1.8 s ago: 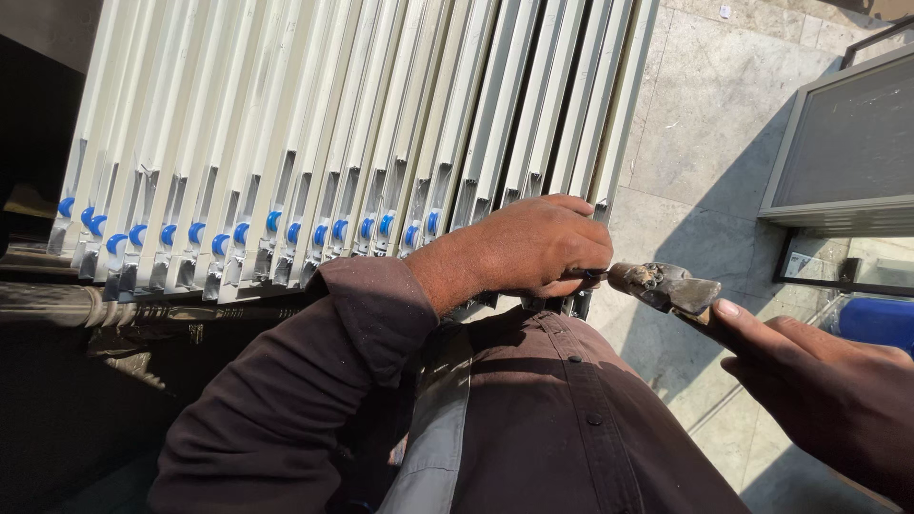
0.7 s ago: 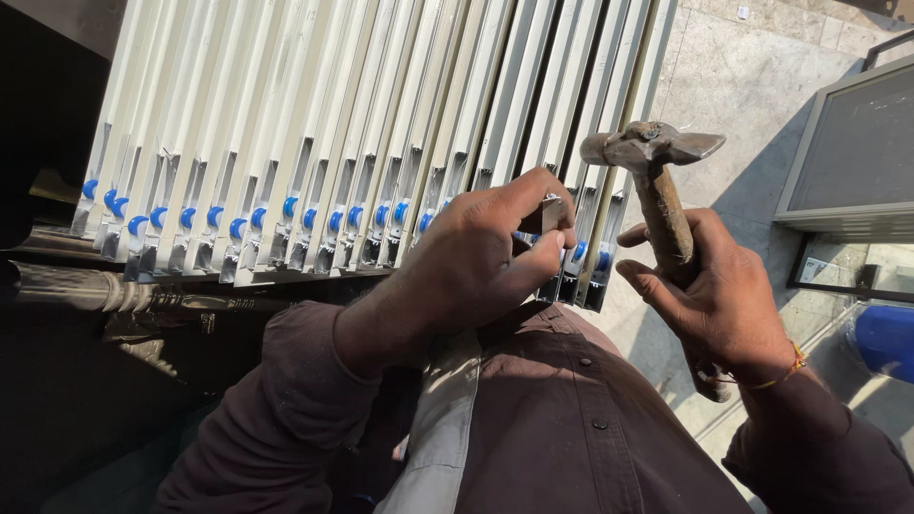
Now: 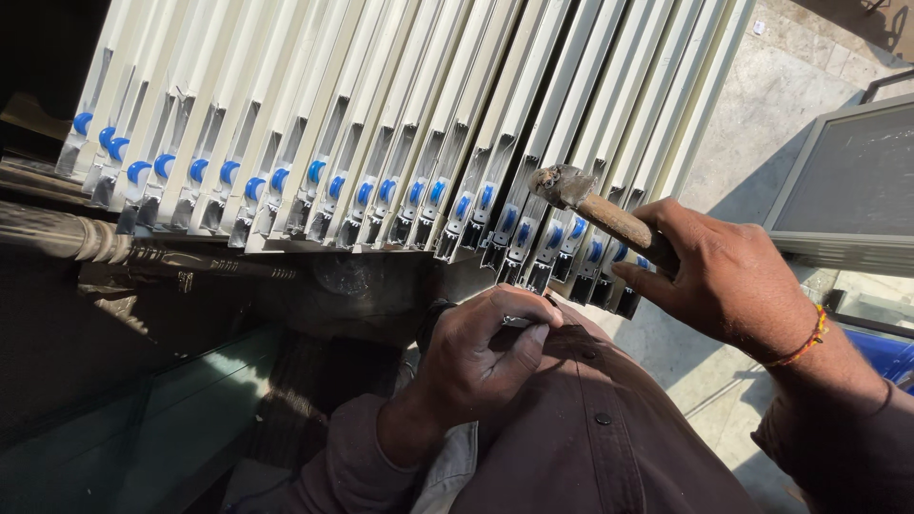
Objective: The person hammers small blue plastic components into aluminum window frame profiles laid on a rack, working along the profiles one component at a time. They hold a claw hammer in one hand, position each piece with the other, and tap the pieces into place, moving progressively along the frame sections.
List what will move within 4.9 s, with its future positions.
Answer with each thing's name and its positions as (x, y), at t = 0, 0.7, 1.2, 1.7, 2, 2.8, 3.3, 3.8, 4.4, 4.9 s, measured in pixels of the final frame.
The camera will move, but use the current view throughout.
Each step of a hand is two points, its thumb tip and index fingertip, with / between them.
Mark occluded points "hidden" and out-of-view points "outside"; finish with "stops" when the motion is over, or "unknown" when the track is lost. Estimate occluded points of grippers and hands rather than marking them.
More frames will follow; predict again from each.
wooden-handled hammer: (606, 216) (600, 206) (784, 279) (667, 297) (661, 305) (669, 296) (782, 303) (772, 290) (773, 271) (773, 279)
small flat metal chisel: (520, 320) (569, 328) (615, 238) (614, 237) (620, 235) (621, 237) (666, 197) (619, 363) (617, 253) (610, 252)
left hand: (542, 331)/(546, 316) (572, 333)/(590, 315) (602, 253)/(625, 233) (596, 263)/(613, 241) (583, 242)/(597, 242) (596, 252)/(619, 237) (638, 205)/(646, 177) (605, 383)/(632, 362) (618, 273)/(622, 246) (613, 270)/(610, 246)
right hand: (616, 277)/(643, 229) (611, 270)/(635, 225) (757, 323)/(773, 259) (696, 367)/(689, 284) (704, 375)/(689, 293) (712, 370)/(698, 284) (768, 353)/(792, 276) (753, 331)/(785, 263) (753, 318)/(785, 246) (751, 328)/(784, 256)

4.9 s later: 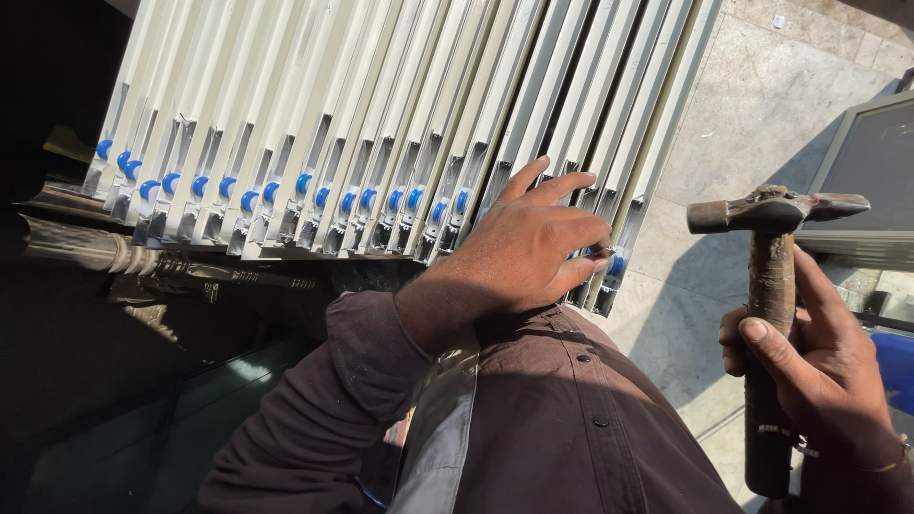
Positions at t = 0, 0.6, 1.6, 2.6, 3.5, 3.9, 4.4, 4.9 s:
wooden-handled hammer: (773, 277) (760, 270) (731, 264) (796, 287) (819, 300) (815, 301) (776, 302) (766, 297)
small flat metal chisel: (598, 253) (611, 243) (608, 249) (616, 259) (621, 254) (592, 249) (588, 255) (586, 262)
left hand: (601, 271)/(598, 247) (614, 261)/(609, 240) (602, 258)/(612, 238) (604, 274)/(617, 255) (608, 273)/(618, 254) (584, 262)/(593, 245) (573, 272)/(593, 247) (571, 276)/(587, 255)
right hand: (751, 327)/(784, 253) (744, 318)/(774, 247) (764, 337)/(762, 245) (787, 348)/(777, 283) (786, 345)/(793, 293) (783, 349)/(802, 280) (760, 350)/(783, 264) (721, 359)/(723, 271)

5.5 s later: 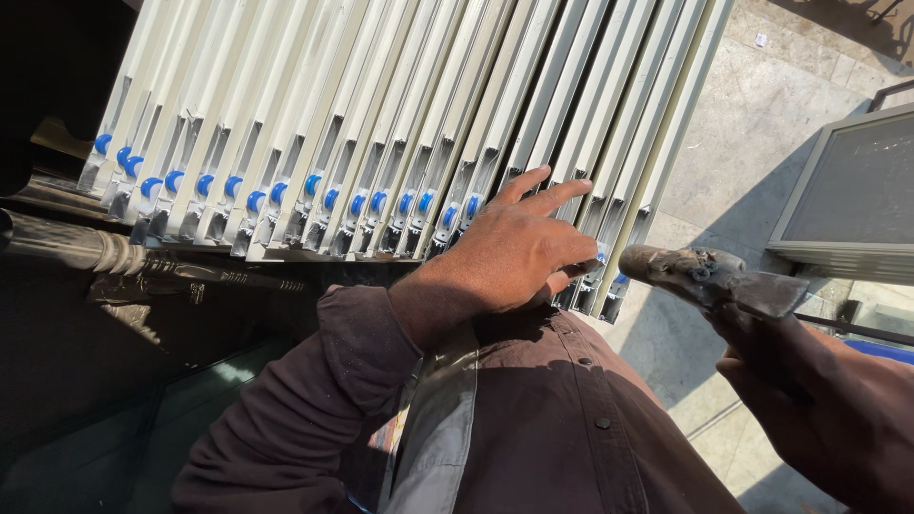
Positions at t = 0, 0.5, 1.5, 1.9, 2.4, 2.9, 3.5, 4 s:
wooden-handled hammer: (733, 307) (715, 304) (673, 299) (692, 292) (794, 300) (763, 295) (742, 292) (687, 272)
small flat metal chisel: (584, 267) (587, 267) (577, 269) (578, 266) (593, 240) (569, 221) (573, 233) (568, 242)
left hand: (569, 285)/(593, 256) (571, 281)/(594, 255) (564, 273)/(584, 258) (563, 282)/(580, 261) (580, 258)/(597, 238) (573, 242)/(576, 213) (570, 252)/(572, 224) (554, 261)/(582, 233)
right hand: (722, 371)/(747, 290) (700, 370)/(719, 311) (700, 380)/(706, 294) (704, 370)/(726, 286) (756, 347)/(794, 272) (737, 340)/(776, 267) (721, 340)/(755, 265) (689, 344)/(710, 253)

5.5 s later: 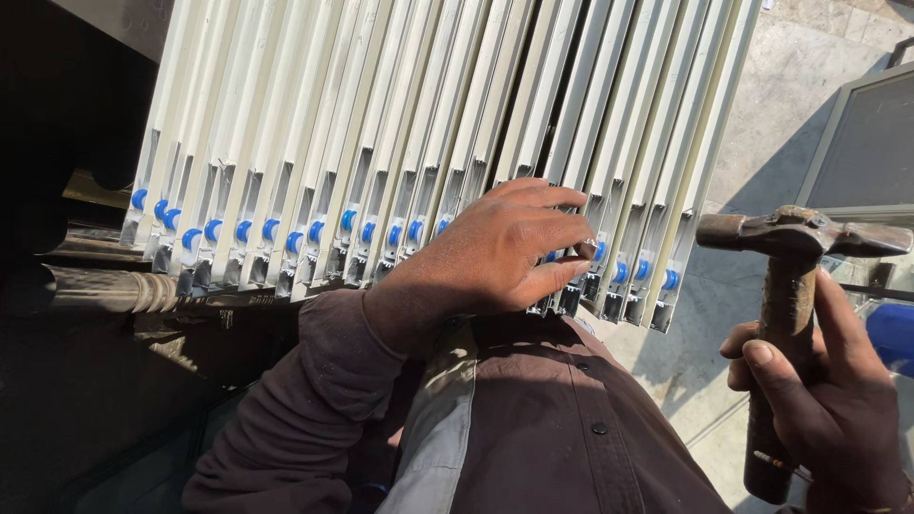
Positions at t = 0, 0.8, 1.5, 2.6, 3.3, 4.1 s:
wooden-handled hammer: (790, 300) (756, 305) (781, 319) (772, 305) (768, 328) (687, 302)
small flat metal chisel: (583, 250) (586, 263) (585, 266) (593, 265) (560, 260) (554, 263)
left hand: (583, 276)/(587, 242) (573, 279)/(595, 253) (570, 286)/(590, 254) (584, 282)/(603, 257) (564, 281)/(572, 255) (548, 282)/(564, 256)
right hand: (757, 346)/(799, 272) (731, 363)/(762, 278) (742, 357)/(786, 289) (756, 362)/(792, 266) (737, 378)/(782, 295) (695, 378)/(718, 276)

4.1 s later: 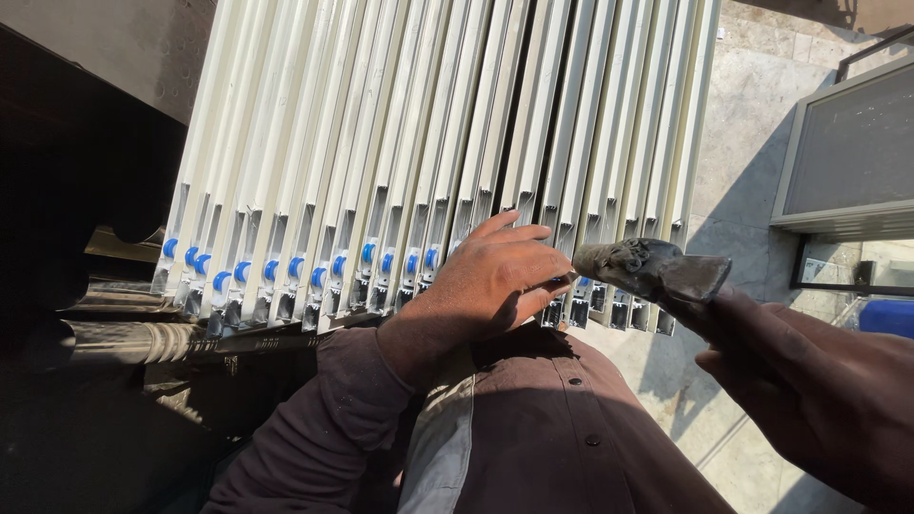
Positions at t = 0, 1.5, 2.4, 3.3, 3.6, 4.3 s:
wooden-handled hammer: (685, 304) (721, 292) (654, 293) (654, 291) (688, 299) (650, 297)
small flat metal chisel: (557, 280) (549, 259) (545, 266) (556, 271) stops
left hand: (553, 298)/(566, 273) (556, 277)/(552, 253) (554, 282)/(551, 259) (548, 287)/(561, 262) stops
right hand: (702, 376)/(711, 277) (718, 361)/(735, 271) (674, 364)/(679, 277) (699, 358)/(691, 270) (701, 365)/(700, 276) (684, 378)/(679, 292)

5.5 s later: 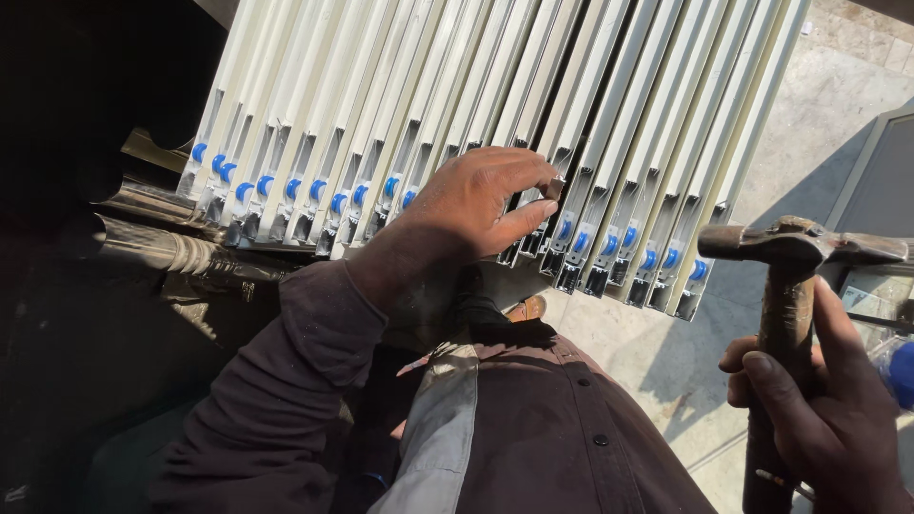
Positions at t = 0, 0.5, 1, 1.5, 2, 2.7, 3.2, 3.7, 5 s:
wooden-handled hammer: (788, 311) (766, 336) (734, 318) (690, 275) (669, 263) (668, 263) (747, 282) (669, 271) (728, 311)
small flat metal chisel: (548, 190) (561, 203) (561, 218) (567, 222) (564, 221) (561, 228) (575, 232) (573, 232) (556, 228)
left hand: (548, 215)/(547, 188) (556, 224)/(557, 203) (559, 235)/(562, 213) (571, 238)/(573, 215) (574, 237)/(573, 213) (569, 239)/(569, 217) (561, 242)/(571, 221) (563, 237)/(576, 220) (543, 242)/(554, 223)
right hand: (760, 364)/(808, 285) (727, 384)/(784, 316) (700, 370)/(750, 294) (677, 344)/(714, 255) (688, 354)/(709, 266) (681, 358)/(705, 263) (698, 330)/(723, 259) (670, 352)/(707, 274) (688, 363)/(757, 288)

